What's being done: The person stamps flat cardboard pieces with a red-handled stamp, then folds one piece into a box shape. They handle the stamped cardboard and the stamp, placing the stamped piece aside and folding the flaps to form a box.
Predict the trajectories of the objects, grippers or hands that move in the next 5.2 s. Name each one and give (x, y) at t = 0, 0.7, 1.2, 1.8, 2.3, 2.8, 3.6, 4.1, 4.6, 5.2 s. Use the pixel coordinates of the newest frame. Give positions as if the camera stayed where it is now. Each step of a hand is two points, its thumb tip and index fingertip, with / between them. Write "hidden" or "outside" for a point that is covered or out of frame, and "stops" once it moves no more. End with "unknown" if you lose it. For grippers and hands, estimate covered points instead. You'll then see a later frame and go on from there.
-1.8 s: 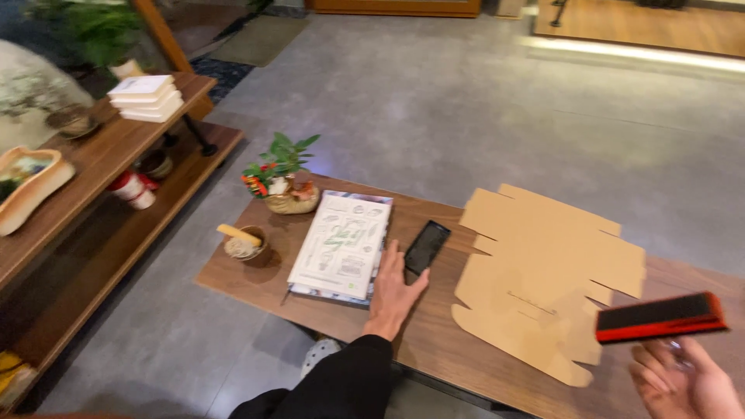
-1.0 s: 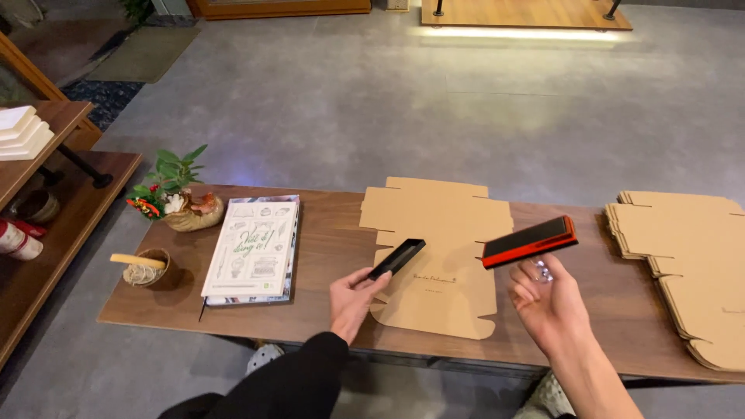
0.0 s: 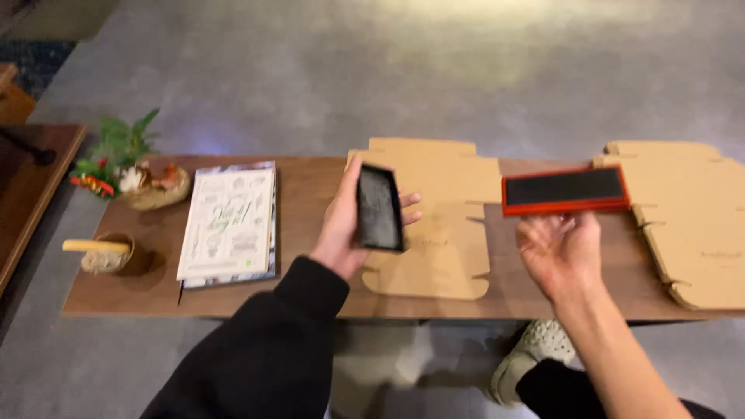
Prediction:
red and black stamp with clear knob: (565, 191) (497, 198) (516, 212) (529, 223) (529, 223) (531, 224) (535, 220) (534, 221) (525, 223) (518, 202)
black rectangular stamp cover: (380, 207) (405, 215) (411, 218) (416, 222) (414, 219) (414, 223) (414, 224) (417, 222) (427, 223) (421, 213)
left hand: (361, 155)/(392, 172) (391, 173)/(414, 189) (398, 176)/(432, 187) (402, 185)/(438, 186) (401, 180)/(435, 187) (400, 182)/(437, 188) (410, 199)/(438, 186) (405, 183)/(438, 186) (411, 194)/(426, 188) (400, 185)/(427, 185)
right hand: (572, 185)/(562, 200) (506, 204)/(509, 203) (531, 209)/(511, 204) (542, 206)/(531, 221) (542, 207)/(535, 225) (549, 205)/(535, 222) (548, 202)/(540, 222) (544, 205)/(541, 226) (530, 214)/(539, 234) (533, 201)/(543, 232)

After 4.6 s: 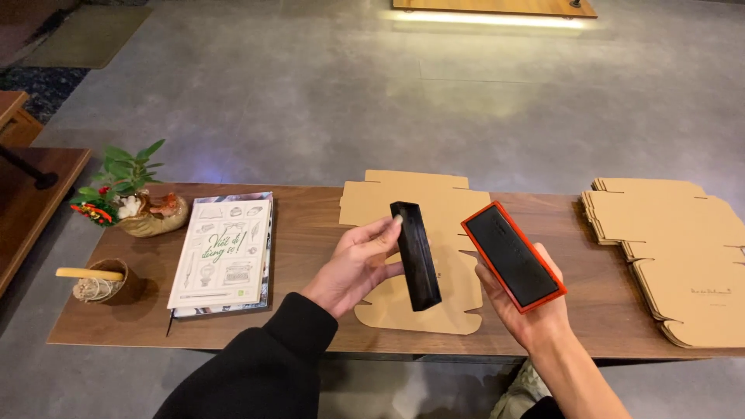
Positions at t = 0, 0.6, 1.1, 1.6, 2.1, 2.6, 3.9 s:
red and black stamp with clear knob: (512, 256) (506, 235) (522, 243) (511, 242) (463, 255) (447, 261) (445, 280)
black rectangular stamp cover: (416, 256) (410, 246) (411, 243) (408, 240) (424, 253) (429, 259) (435, 281)
left hand: (400, 228)/(415, 222) (389, 219)/(416, 219) (392, 220)/(418, 207) (389, 218)/(411, 205) (429, 259)/(421, 213) (435, 270)/(428, 219) (442, 300)/(441, 245)
right hand: (517, 248)/(526, 268) (520, 234)/(530, 265) (544, 233)/(539, 274) (528, 238)/(534, 272) (479, 247)/(477, 272) (458, 251)/(470, 272) (462, 271)/(457, 280)

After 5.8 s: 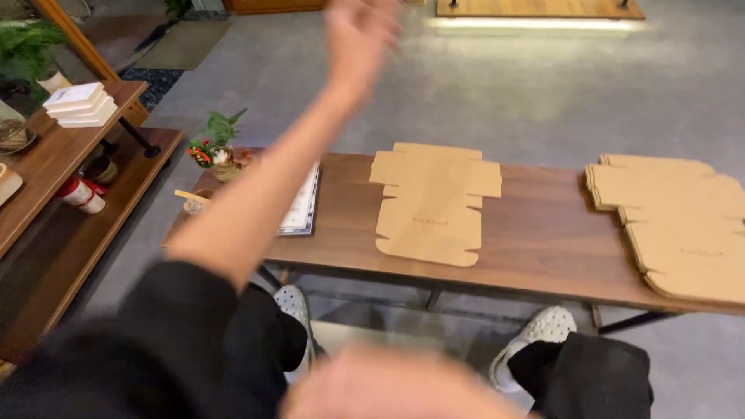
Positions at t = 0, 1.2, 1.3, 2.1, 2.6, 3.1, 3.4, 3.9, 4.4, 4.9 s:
stamped flat cardboard box blank: (433, 200) (439, 188) (454, 178) (473, 198) (414, 94) (427, 142) (439, 124) (434, 113) (438, 99) (428, 93)
left hand: (386, 23)/(382, 19) (374, 190)/(376, 206) (356, 176)/(368, 179) (369, 179)/(388, 158) (367, 149)/(370, 152) (373, 149)/(380, 148) (398, 170)/(400, 168) (391, 164)/(395, 170) (387, 178)/(384, 175) (386, 178)/(380, 177)
right hand: (309, 374)/(315, 392) (490, 200)/(496, 215) (508, 184)/(519, 196) (559, 195)/(556, 205) (516, 174)/(516, 183) (509, 183)/(507, 178) (512, 181)/(510, 184) (492, 185)/(488, 187) (489, 179)/(488, 177) (504, 174)/(496, 174)

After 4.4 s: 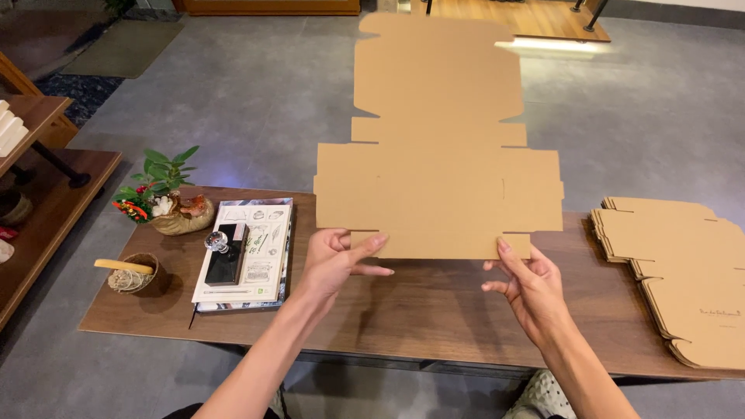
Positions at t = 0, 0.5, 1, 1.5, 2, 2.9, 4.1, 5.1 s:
stamped flat cardboard box blank: (439, 145) (427, 138) (429, 133) (428, 170) (430, 146) (432, 152) (457, 133) (442, 144)
left hand: (380, 244)/(374, 234) (380, 245)/(370, 239) (371, 243)/(363, 239) (391, 255)/(381, 244) (381, 248)/(337, 247) (385, 234)/(384, 236) (407, 248)/(388, 229) (394, 242)/(348, 239)
right hand: (503, 246)/(500, 241) (520, 240)/(509, 238) (511, 245)/(500, 241) (504, 247)/(508, 249) (501, 248)/(504, 253) (491, 252)/(503, 240) (497, 252)/(505, 242) (466, 269)/(468, 280)

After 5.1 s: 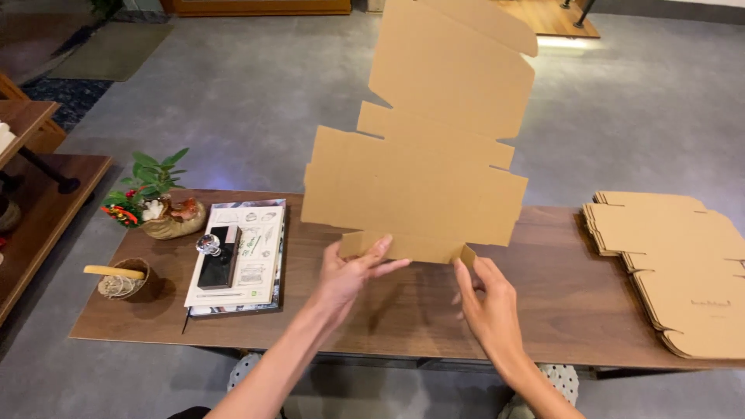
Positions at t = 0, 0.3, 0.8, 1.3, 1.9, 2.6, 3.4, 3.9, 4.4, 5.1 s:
stamped flat cardboard box blank: (433, 142) (425, 131) (434, 144) (435, 153) (436, 141) (451, 161) (457, 147) (443, 136) (432, 141) (465, 163)
left hand: (386, 241)/(341, 239) (380, 250)/(372, 240) (382, 250)/(374, 237) (400, 262)/(390, 256) (393, 257)/(343, 241) (388, 254)/(393, 251) (402, 254)/(385, 245) (402, 241)/(387, 230) (406, 248)/(397, 227) (440, 259)/(428, 241)
right hand: (459, 266)/(462, 278) (494, 235)/(492, 234) (513, 238)/(522, 231) (507, 237)/(520, 226) (530, 238)/(508, 231) (521, 262)/(524, 260) (402, 299)/(401, 305) (388, 270)/(391, 253) (597, 231)/(556, 226) (553, 228)/(583, 208)

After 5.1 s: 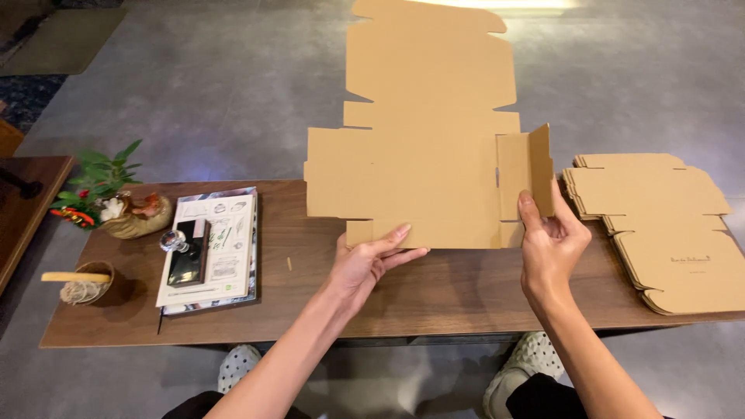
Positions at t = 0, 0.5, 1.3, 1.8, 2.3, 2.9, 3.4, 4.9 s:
stamped flat cardboard box blank: (428, 134) (403, 135) (424, 131) (410, 119) (410, 118) (428, 133) (436, 129) (417, 141)
left hand: (406, 236)/(396, 219) (375, 227)/(368, 219) (373, 239)/(356, 241) (365, 234)/(345, 223) (364, 228)/(324, 229) (355, 210)/(353, 216) (338, 203)/(319, 185) (350, 210)/(348, 210)
right hand: (523, 196)/(552, 173) (508, 195)/(514, 172) (503, 206)/(490, 193) (486, 212)/(478, 184) (466, 216)/(476, 209) (468, 217)/(471, 203) (468, 218)/(468, 204) (455, 233)/(461, 213)

